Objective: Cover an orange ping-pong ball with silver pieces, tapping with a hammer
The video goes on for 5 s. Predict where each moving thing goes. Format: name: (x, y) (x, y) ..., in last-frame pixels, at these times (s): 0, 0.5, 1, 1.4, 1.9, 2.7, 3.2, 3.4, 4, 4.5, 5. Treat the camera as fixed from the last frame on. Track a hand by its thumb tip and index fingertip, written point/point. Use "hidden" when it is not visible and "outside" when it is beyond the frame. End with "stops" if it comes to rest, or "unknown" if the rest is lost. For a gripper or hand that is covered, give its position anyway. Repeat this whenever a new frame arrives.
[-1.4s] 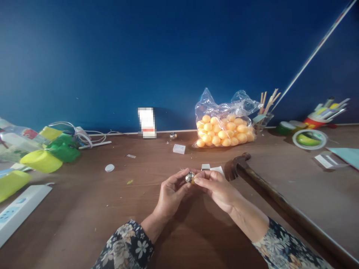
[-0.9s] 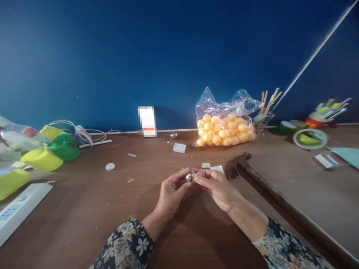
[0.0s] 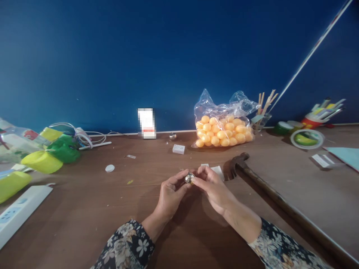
orange ping-pong ball partly covered with silver tacks: (190, 179) (187, 177) (187, 177) (184, 176) (183, 176) (180, 175) (181, 175) (182, 174) (186, 174) stops
left hand: (192, 185)/(189, 171) (186, 179)/(185, 172) (184, 176)/(182, 167) (180, 174)/(182, 171) (177, 171)/(179, 173) (173, 169)/(182, 171) (175, 169)/(181, 168) (183, 175)/(181, 167) (188, 181)/(183, 168) (189, 183)/(183, 169) (191, 184)/(184, 170)
right hand: (193, 179)/(200, 176) (191, 177)/(194, 174) (186, 183)/(192, 175) (211, 159)/(210, 157) (209, 173)/(207, 174) (211, 164)/(208, 167) (211, 158)/(211, 161) (213, 158)/(211, 156) (195, 175)/(196, 176) (191, 178)/(193, 179) (191, 179)/(192, 183)

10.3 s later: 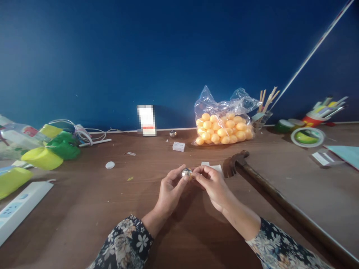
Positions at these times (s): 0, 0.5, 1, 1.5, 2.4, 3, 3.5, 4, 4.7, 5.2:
left hand: (188, 177)/(186, 167) (184, 173)/(184, 166) (183, 172)/(181, 165) (183, 173)/(183, 167) (184, 173)/(183, 166) (184, 173)/(183, 166) (184, 173)/(183, 166) (184, 173)/(183, 166) (186, 175)/(183, 165) (187, 177)/(183, 166)
right hand: (192, 172)/(195, 175) (200, 165)/(200, 163) (212, 169)/(208, 172) (209, 173)/(206, 175) (210, 171)/(208, 174) (209, 170)/(206, 173) (209, 170)/(206, 173) (208, 172)/(204, 173) (192, 175)/(192, 177) (190, 175)/(192, 177)

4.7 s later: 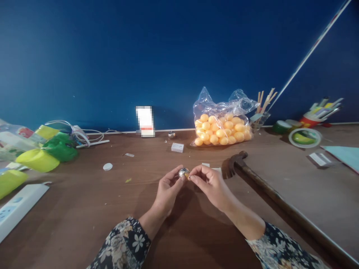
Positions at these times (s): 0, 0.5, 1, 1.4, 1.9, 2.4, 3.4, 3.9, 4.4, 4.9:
right hand: (190, 177)/(190, 179) (189, 177)/(191, 179) (190, 176)/(192, 180) (190, 177)/(190, 179) (190, 176)/(190, 180) (190, 176)/(192, 182) (188, 177)/(191, 181) (188, 177)/(192, 180) (190, 174)/(192, 171) (186, 179)/(189, 176)

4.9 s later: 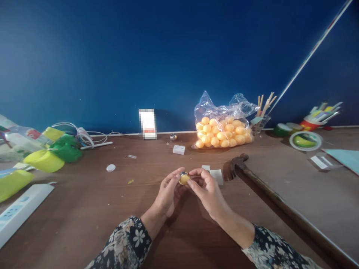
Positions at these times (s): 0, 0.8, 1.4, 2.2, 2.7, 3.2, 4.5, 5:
orange ping-pong ball partly covered with silver tacks: (185, 179) (174, 176) (180, 174) (184, 176) (184, 177) (184, 177) (187, 178) (187, 178)
left hand: (181, 175)/(183, 169) (169, 167)/(180, 172) (175, 169)/(182, 169) (182, 172)/(185, 170) (182, 172)/(184, 170) (183, 172)/(184, 170) (187, 179)/(185, 169) (188, 180)/(186, 169)
right hand: (188, 180)/(190, 177) (206, 163)/(206, 161) (211, 171)/(209, 173) (207, 174)/(205, 175) (211, 170)/(208, 174) (209, 173)/(209, 176) (196, 176)/(196, 175) (198, 173)/(198, 173)

